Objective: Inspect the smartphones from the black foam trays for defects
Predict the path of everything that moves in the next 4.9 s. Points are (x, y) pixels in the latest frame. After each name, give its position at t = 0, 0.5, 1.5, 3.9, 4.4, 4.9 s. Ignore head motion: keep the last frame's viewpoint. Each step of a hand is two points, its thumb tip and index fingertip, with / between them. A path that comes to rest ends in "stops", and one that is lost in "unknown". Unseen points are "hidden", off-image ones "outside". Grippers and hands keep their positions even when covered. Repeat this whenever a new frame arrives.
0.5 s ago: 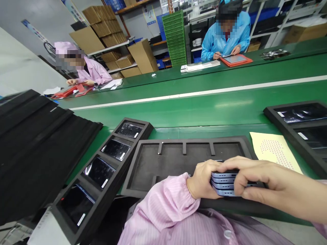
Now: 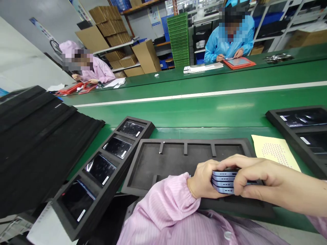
light blue smartphone: (226, 171) (225, 171) (223, 171) outside outside hidden
left hand: (235, 192)/(222, 167) (237, 197)/(225, 167) (239, 195)/(221, 167) outside outside (151, 204)/(147, 188)
right hand: (233, 191)/(239, 203) (231, 183)/(230, 195) (228, 184)/(233, 197) unknown

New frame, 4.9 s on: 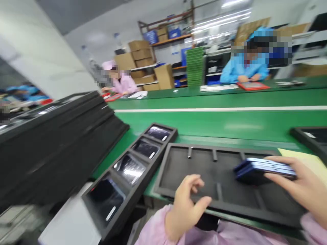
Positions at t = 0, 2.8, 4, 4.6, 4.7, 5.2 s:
light blue smartphone: hidden (288, 164) (251, 169) (249, 186) (250, 187) (247, 179)
light blue smartphone: hidden (269, 174) (245, 170) (243, 185) (245, 186) (242, 179)
light blue smartphone: hidden (262, 173) (239, 169) (237, 184) (238, 185) (236, 179)
dark smartphone: hidden (253, 170) (233, 171) (232, 184) (233, 185) (231, 179)
black foam tray: (225, 180) (232, 165) (229, 182) stops
left hand: (201, 201)/(198, 182) (253, 144)/(249, 135) unknown

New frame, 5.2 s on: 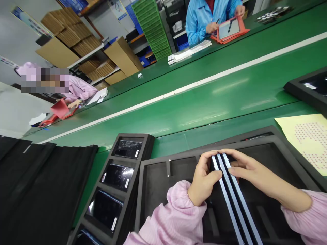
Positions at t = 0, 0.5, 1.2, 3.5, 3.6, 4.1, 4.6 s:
light blue smartphone: (242, 197) (241, 193) (246, 201) outside outside outside outside
left hand: (222, 174)/(217, 154) (225, 176)/(218, 152) (232, 188)/(220, 152) outside outside outside outside
right hand: (226, 169)/(213, 153) (228, 172)/(217, 155) (230, 180)/(216, 153) outside outside (295, 218)/(306, 241) (317, 210)/(299, 205)

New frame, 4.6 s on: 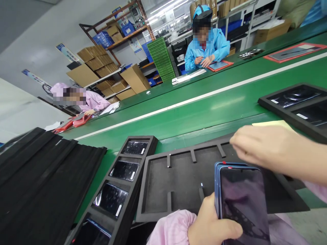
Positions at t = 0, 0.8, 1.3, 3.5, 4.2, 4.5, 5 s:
light blue smartphone: (244, 206) (237, 200) (221, 194) (236, 155) stops
light blue smartphone: hidden hidden hidden (223, 196) (228, 179) (221, 171) (200, 158)
light blue smartphone: hidden hidden hidden hidden (194, 182) (189, 184) (217, 199)
left hand: (246, 234)/(247, 202) (238, 225)/(238, 195) (223, 199)/(224, 189) (216, 186)/(222, 179) (196, 181)/(196, 174) (191, 189)/(193, 177) (224, 214)/(226, 200)
right hand: (237, 147)/(240, 156) (221, 152)/(223, 154) (255, 229)/(236, 233) (246, 211)/(224, 209) (223, 160)/(234, 166) (219, 157)/(226, 162) (215, 163)/(214, 170)

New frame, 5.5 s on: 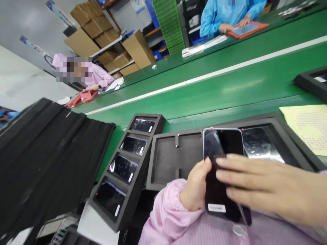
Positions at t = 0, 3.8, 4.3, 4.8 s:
light blue smartphone: (226, 174) (196, 152) stops
left hand: (216, 160)/(231, 164) (231, 154)/(228, 150) (174, 155)/(170, 145) (171, 154)/(168, 146)

